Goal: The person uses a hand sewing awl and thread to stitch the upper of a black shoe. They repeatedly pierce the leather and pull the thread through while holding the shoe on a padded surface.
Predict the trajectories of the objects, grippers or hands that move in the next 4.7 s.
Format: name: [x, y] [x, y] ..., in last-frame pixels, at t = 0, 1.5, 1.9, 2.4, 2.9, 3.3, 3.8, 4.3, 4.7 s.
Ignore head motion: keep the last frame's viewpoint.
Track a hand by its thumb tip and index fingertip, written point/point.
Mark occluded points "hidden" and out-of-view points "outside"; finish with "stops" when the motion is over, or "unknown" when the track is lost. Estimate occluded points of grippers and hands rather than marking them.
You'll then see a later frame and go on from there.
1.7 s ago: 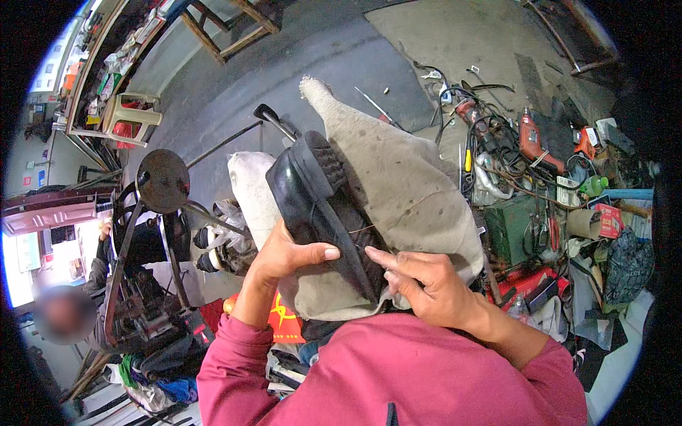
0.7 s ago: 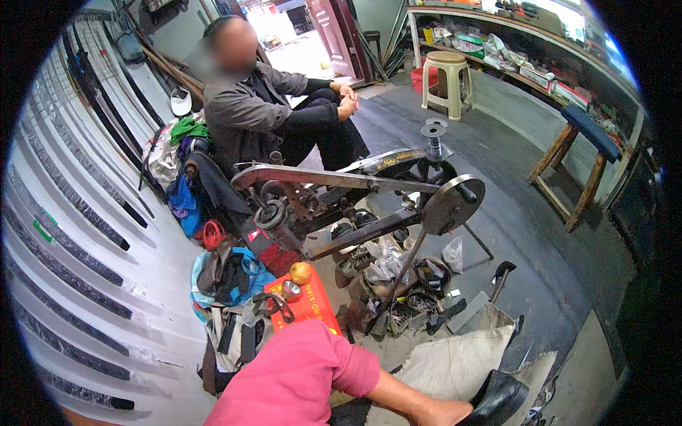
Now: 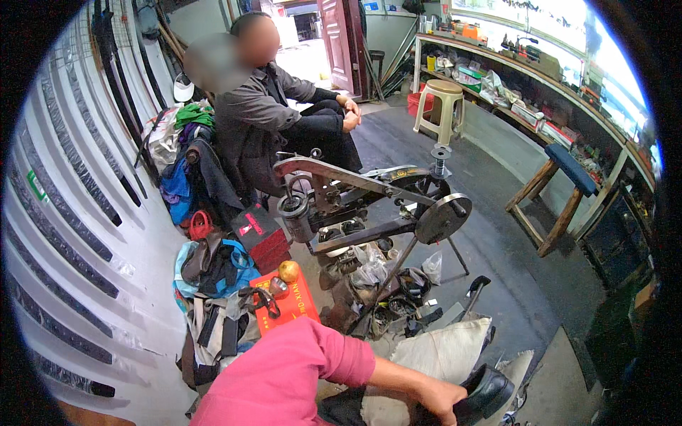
black leather shoe: [477, 403] [468, 415] [461, 418] [471, 412] [466, 416] [486, 393] [464, 410] [481, 396] [457, 412]
left hand: outside outside/[450, 414] outside/[440, 422] outside/[443, 415] outside/[442, 421] [460, 421]/[459, 419] [477, 405]/[464, 401] [465, 407]/[458, 384] [475, 343]/[453, 364]

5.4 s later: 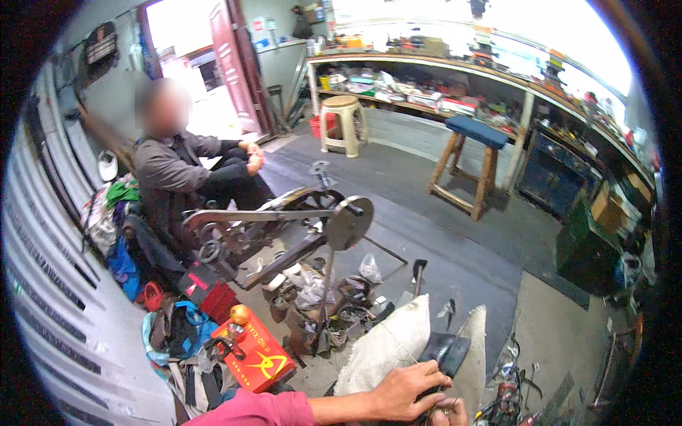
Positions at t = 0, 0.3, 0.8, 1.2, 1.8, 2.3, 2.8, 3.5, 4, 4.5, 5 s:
black leather shoe: [439, 367] [446, 357] [441, 361] [435, 369] [428, 380] [426, 383] [416, 388] [424, 376] [425, 383] [426, 389] [434, 395]
hand sewing awl: [439, 411] [442, 412] [447, 412] [451, 413] [431, 421] [476, 407] [450, 416] [424, 415] [430, 418] [443, 419] [448, 424]
thin sewing thread: [399, 343] [404, 349] [413, 358] [420, 365] [424, 389] [398, 370] [373, 351] [373, 328] [372, 329] [407, 361] [420, 378]
left hand: [440, 394]/[446, 381] [438, 401]/[440, 385] [437, 393]/[437, 384] [434, 410]/[432, 403] [420, 387]/[419, 385] [424, 389]/[424, 387] [341, 269]/[356, 283] [356, 244]/[363, 256] [356, 258]/[360, 270] [400, 336]/[395, 320] [416, 409]/[414, 408]
right hand: [434, 409]/[436, 408] [423, 414]/[421, 414] [434, 414]/[425, 416] [444, 412]/[452, 395] outside/[426, 422] [462, 408]/[475, 394] [476, 397]/[466, 405] [405, 404]/[417, 417] [413, 407]/[425, 421] [425, 412]/[433, 425] [434, 414]/[437, 424]

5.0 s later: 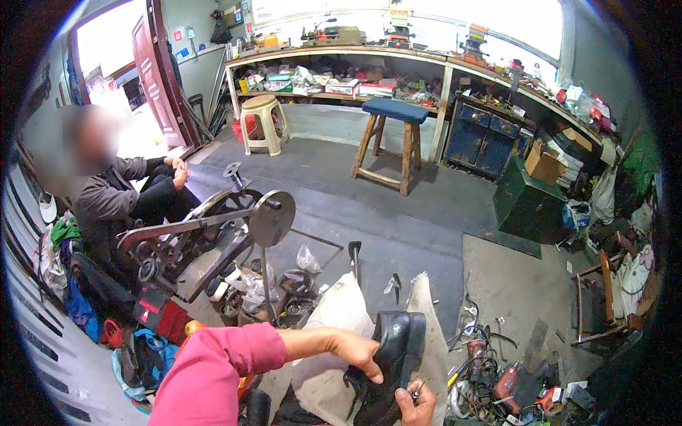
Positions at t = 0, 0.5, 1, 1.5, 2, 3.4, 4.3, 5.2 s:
black leather shoe: [392, 367] [370, 363] [371, 359] [374, 356] [374, 356] [384, 349] [392, 367] [384, 366]
hand sewing awl: [417, 393] [410, 388] [429, 395] [396, 405] [407, 392] hidden [427, 390] [419, 392]
thin sewing thread: [374, 354] [392, 366] [409, 378] [409, 378] [409, 378] hidden hidden hidden
left hand: [381, 384]/[380, 385] [380, 386]/[381, 366] [366, 380]/[376, 356] [366, 379]/[375, 356] [371, 388]/[378, 366] [391, 381]/[392, 369] [368, 362]/[373, 362] [339, 366]/[346, 357]
right hand: [399, 386]/[406, 395] [391, 387]/[393, 393] [430, 403]/[432, 382] [395, 412]/[394, 390] [415, 405]/[405, 393] [405, 384]/[402, 384] [424, 390]/[417, 387] [419, 391]/[412, 388]

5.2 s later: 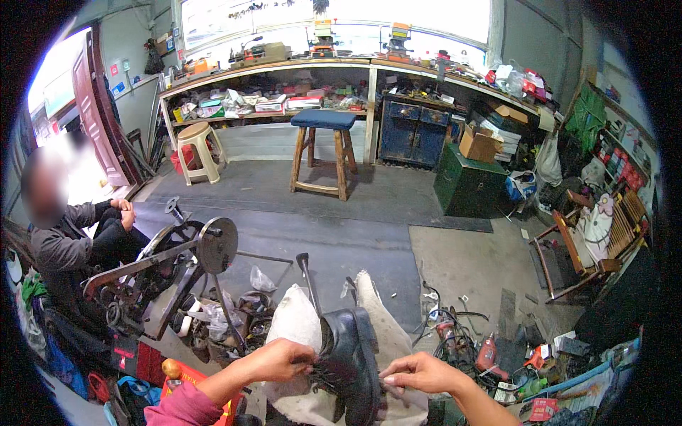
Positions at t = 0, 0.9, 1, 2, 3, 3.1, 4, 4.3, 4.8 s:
black leather shoe: [350, 364] [355, 361] [356, 361] [345, 371] [339, 356] [338, 358] [337, 369] [336, 368] [340, 363]
left hand: [307, 373]/[311, 364] [327, 331]/[330, 338] [331, 337]/[332, 344] [355, 373]/[354, 375] [355, 368]/[343, 376] [354, 368]/[346, 376] [327, 358]/[314, 353] [286, 320]/[293, 340] [319, 362]/[317, 364]
right hand: [389, 381]/[382, 379] [393, 385]/[387, 384] [393, 385]/[386, 384] [385, 380]/[381, 379] [400, 374]/[417, 375] [409, 377]/[421, 381] [368, 381]/[379, 380] [365, 383]/[377, 378] [363, 390]/[375, 384]

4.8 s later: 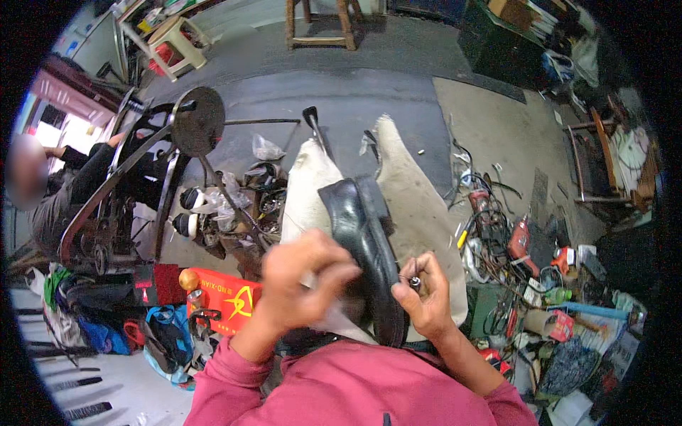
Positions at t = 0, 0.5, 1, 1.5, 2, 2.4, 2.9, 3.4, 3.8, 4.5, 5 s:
black leather shoe: [365, 253] [385, 246] [398, 252] [392, 262] [392, 262] [377, 250] [364, 230] [360, 253] [356, 262] [357, 266] [354, 260]
hand sewing awl: [415, 280] [414, 285] [445, 292] [427, 269] [451, 242] [407, 282] [388, 290] [421, 276] [427, 262] [427, 265] hidden
thin sewing thread: hidden [390, 265] [392, 265] [346, 248] [271, 235] [271, 234] [263, 242] [300, 244] hidden hidden hidden
left hand: [337, 256]/[334, 258] [397, 284]/[399, 272] [387, 268]/[388, 263] [313, 235]/[324, 243] [181, 202]/[193, 203] [196, 181]/[207, 187] [203, 187]/[209, 193] [243, 211]/[247, 218] [134, 201]/[171, 201] [153, 170]/[176, 158] [224, 164]/[230, 153]
right hand: [396, 287]/[411, 277] [417, 294]/[415, 280] [450, 293]/[448, 293] [425, 274]/[422, 265] [441, 245]/[429, 247] [375, 296]/[402, 297] [359, 295]/[382, 299] [394, 276]/[416, 286] [406, 264]/[415, 275] [406, 263]/[412, 280] [405, 264]/[415, 281]

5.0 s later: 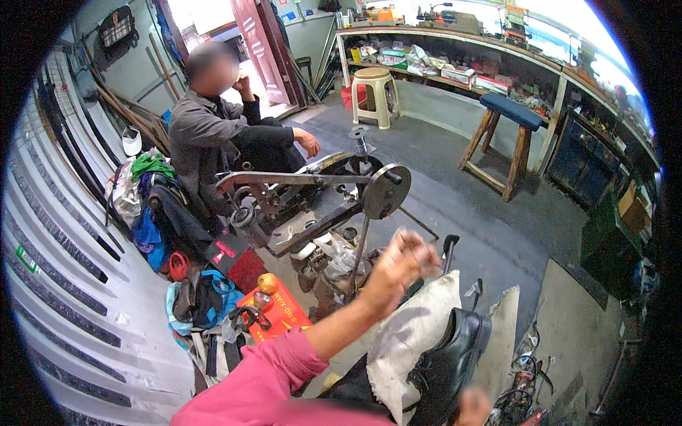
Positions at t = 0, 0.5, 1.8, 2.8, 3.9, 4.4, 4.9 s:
black leather shoe: [451, 367] [457, 365] [442, 369] [456, 380] [458, 356] [465, 341] [465, 340]
hand sewing awl: hidden hidden hidden [447, 423] [472, 411] hidden hidden
left hand: [420, 254]/[423, 248] [453, 372]/[449, 370] [445, 401]/[455, 393] [427, 388]/[440, 365] [447, 404]/[460, 378] [455, 401]/[459, 388] [461, 394]/[466, 383]
right hand: [464, 390]/[461, 405] [465, 396]/[461, 405] [463, 399]/[458, 408] outside/[454, 411] [474, 413]/[468, 402] [472, 399]/[468, 395] [472, 400]/[471, 402]

